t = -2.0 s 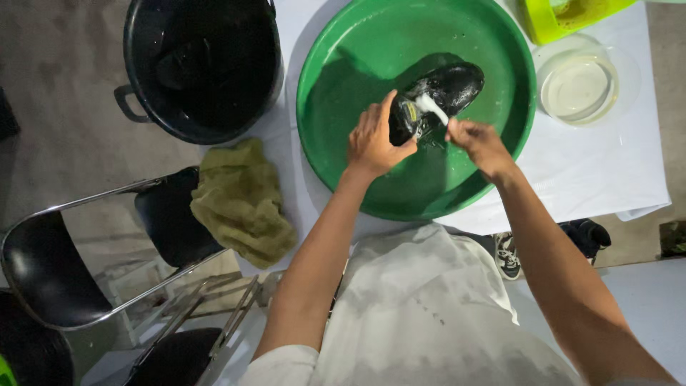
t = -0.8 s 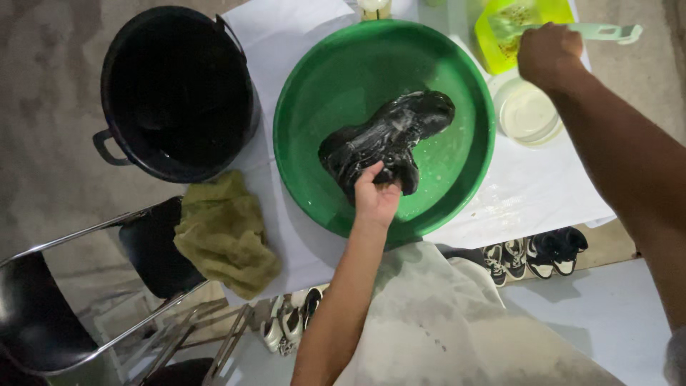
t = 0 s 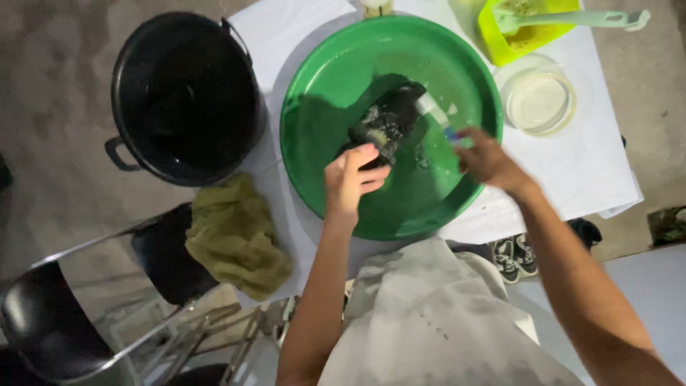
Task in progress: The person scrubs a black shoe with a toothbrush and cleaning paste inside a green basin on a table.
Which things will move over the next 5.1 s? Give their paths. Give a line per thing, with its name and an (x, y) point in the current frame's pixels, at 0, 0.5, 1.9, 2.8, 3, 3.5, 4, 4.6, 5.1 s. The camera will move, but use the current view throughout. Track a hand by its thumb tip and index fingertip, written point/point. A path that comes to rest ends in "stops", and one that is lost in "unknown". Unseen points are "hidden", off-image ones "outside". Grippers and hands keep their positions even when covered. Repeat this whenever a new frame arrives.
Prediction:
black shoe: (384, 127) (380, 132) (385, 146) (386, 150) (389, 152) (386, 155) (386, 158) (387, 150) (389, 140)
white and blue toothbrush: (444, 124) (402, 137) (395, 158) (414, 132) (412, 134) (399, 142) (439, 112) (407, 140) (428, 126)
left hand: (360, 153)/(370, 150) (377, 178)/(380, 156) (404, 197)/(419, 183) (407, 206)/(425, 187) (408, 206)/(426, 187) (410, 210)/(424, 194) (412, 206)/(423, 192) (403, 201)/(422, 187) (393, 195)/(412, 172)
right hand: (455, 148)/(454, 137) (417, 152)/(407, 134) (421, 170)/(411, 153) (428, 150)/(424, 138) (423, 155)/(422, 146) (414, 161)/(411, 149) (441, 130)/(443, 125) (422, 160)/(421, 152) (445, 146)/(439, 132)

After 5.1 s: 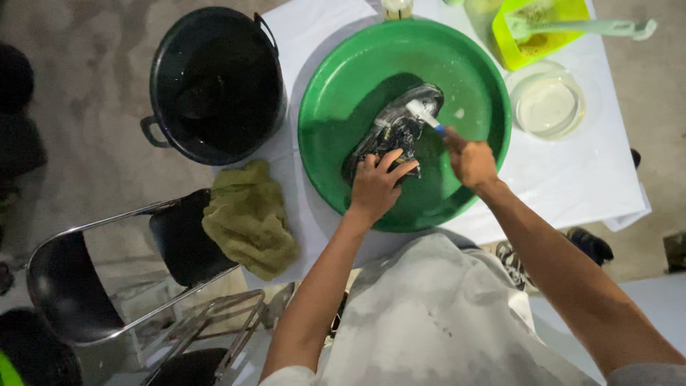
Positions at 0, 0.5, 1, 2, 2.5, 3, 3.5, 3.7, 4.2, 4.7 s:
black shoe: (394, 133) (401, 129) (404, 129) (415, 143) (409, 143) (394, 150) (383, 145) (385, 145) stops
white and blue toothbrush: (434, 123) (444, 124) (433, 135) (543, 35) (501, 112) (425, 164) (434, 157) (396, 169) (396, 158) (432, 141)
left hand: (395, 187)/(415, 164) (399, 171)/(399, 145) (387, 162)/(397, 146) (423, 158)/(396, 173) (394, 137)/(381, 150) (361, 125)/(361, 139) (345, 121)/(353, 131) (345, 121)/(353, 130) (345, 124)/(350, 126) (356, 119)/(357, 133)
right hand: (449, 143)/(445, 130) (460, 144)/(453, 133) (452, 155)/(444, 147) (558, 53)/(567, 33) (515, 149)/(511, 135) (440, 180)/(440, 175) (439, 173)/(444, 194) (419, 179)/(428, 206) (409, 173)/(418, 195) (446, 159)/(448, 171)

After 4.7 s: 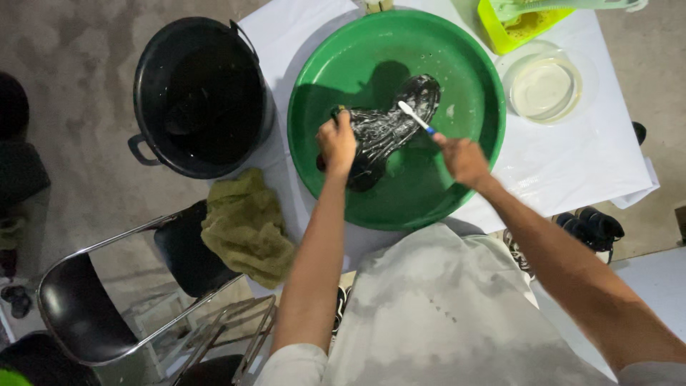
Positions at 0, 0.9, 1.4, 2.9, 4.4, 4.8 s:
black shoe: (381, 131) (398, 126) (402, 125) (402, 125) (399, 137) (400, 140)
white and blue toothbrush: (422, 123) (461, 102) (422, 119) (450, 122) (464, 103) (456, 108)
left hand: (343, 109)/(346, 124) (394, 138)/(391, 124) (404, 149)/(398, 123) (401, 152)/(397, 127) (417, 165)/(421, 140) (426, 170)/(427, 149)
right hand: (438, 139)/(442, 151) (474, 125)/(474, 138) (444, 143)/(440, 131) (460, 138)/(466, 163) (475, 123)/(472, 106) (463, 129)/(459, 115)

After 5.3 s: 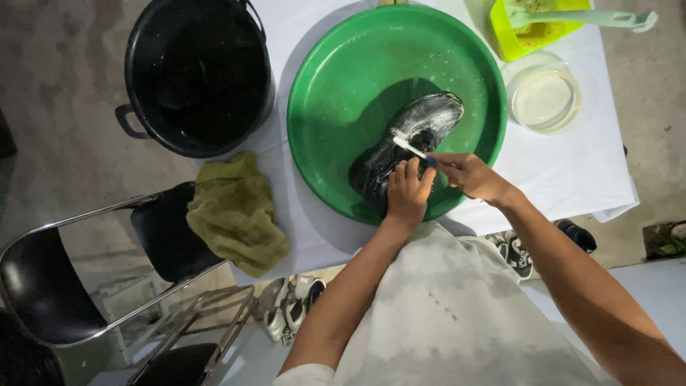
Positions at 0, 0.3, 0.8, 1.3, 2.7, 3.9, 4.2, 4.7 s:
black shoe: (405, 145) (404, 144) (408, 145) (407, 146) (410, 124) (408, 125) (404, 156) (400, 154)
white and blue toothbrush: (420, 153) (454, 123) (412, 139) (406, 143) hidden (515, 118) (466, 146) (456, 142)
left hand: (428, 180)/(432, 167) (427, 182)/(433, 167) (430, 189)/(432, 173) (429, 188)/(430, 175) (400, 179)/(383, 155) (402, 164)/(393, 156) (373, 143)/(369, 150) (360, 139)/(360, 153)
right hand: (451, 159)/(437, 147) (465, 146)/(460, 130) (434, 154)/(425, 137) (426, 159)/(413, 142) (529, 52)/(531, 45) (524, 148)/(514, 151) (480, 165)/(478, 175) (463, 158)/(471, 174)

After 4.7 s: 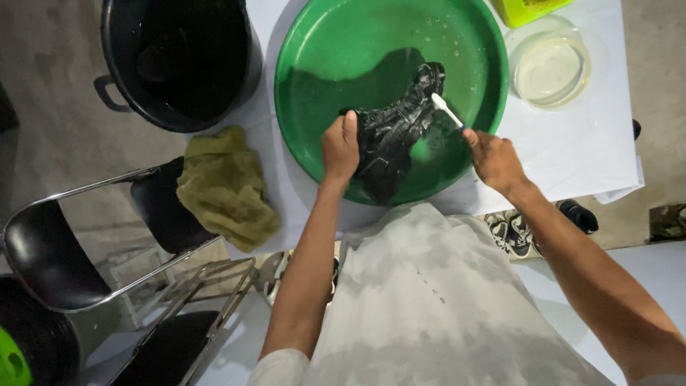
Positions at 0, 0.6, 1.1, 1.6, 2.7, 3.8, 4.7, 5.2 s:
black shoe: (393, 131) (393, 118) (396, 122) (399, 125) (369, 116) (380, 107) (382, 117) (388, 134)
white and blue toothbrush: (453, 118) (398, 149) (407, 122) (427, 93) outside hidden outside (534, 5)
left hand: (351, 114)/(352, 130) (351, 80)/(350, 102) (350, 74)/(358, 103) (333, 71)/(390, 98) (333, 122)/(307, 104) (360, 123)/(333, 93) (380, 116)/(369, 103) (374, 104)/(364, 121)
right hand: (459, 136)/(468, 152) (426, 154)/(429, 162) (420, 142)/(430, 148) (435, 112)/(448, 121) (600, 7)/(632, 6) (564, 3)/outside (547, 8)/(553, 6) (543, 9)/(547, 10)

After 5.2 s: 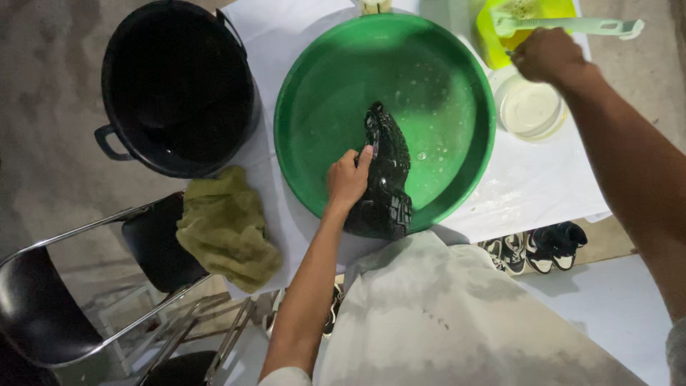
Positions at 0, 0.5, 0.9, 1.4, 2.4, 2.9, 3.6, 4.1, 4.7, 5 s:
black shoe: (384, 177) (373, 162) (388, 138) (391, 135) (398, 142) (385, 162) (381, 156) (378, 162) (373, 172) (373, 184)
white and blue toothbrush: (510, 54) (533, 50) (426, 177) (456, 120) (458, 138) (465, 136) (394, 221) (400, 219) (442, 173) (432, 183)
left hand: (369, 150)/(359, 164) (352, 124)/(351, 144) (381, 92)/(365, 113) (387, 94)/(369, 111) (393, 97)/(377, 112) (370, 125)/(364, 137) (355, 124)/(353, 137) (355, 132)/(353, 142) (352, 156)/(348, 167) (355, 158)/(351, 171)
right hand: (519, 58)/(522, 58) (545, 88)/(534, 88) (453, 192)/(468, 207) (472, 151)/(503, 178) (472, 160)/(501, 182) (481, 159)/(496, 164) (432, 224)/(451, 220) (429, 237)/(454, 230) (463, 194)/(493, 203) (462, 199)/(489, 206)

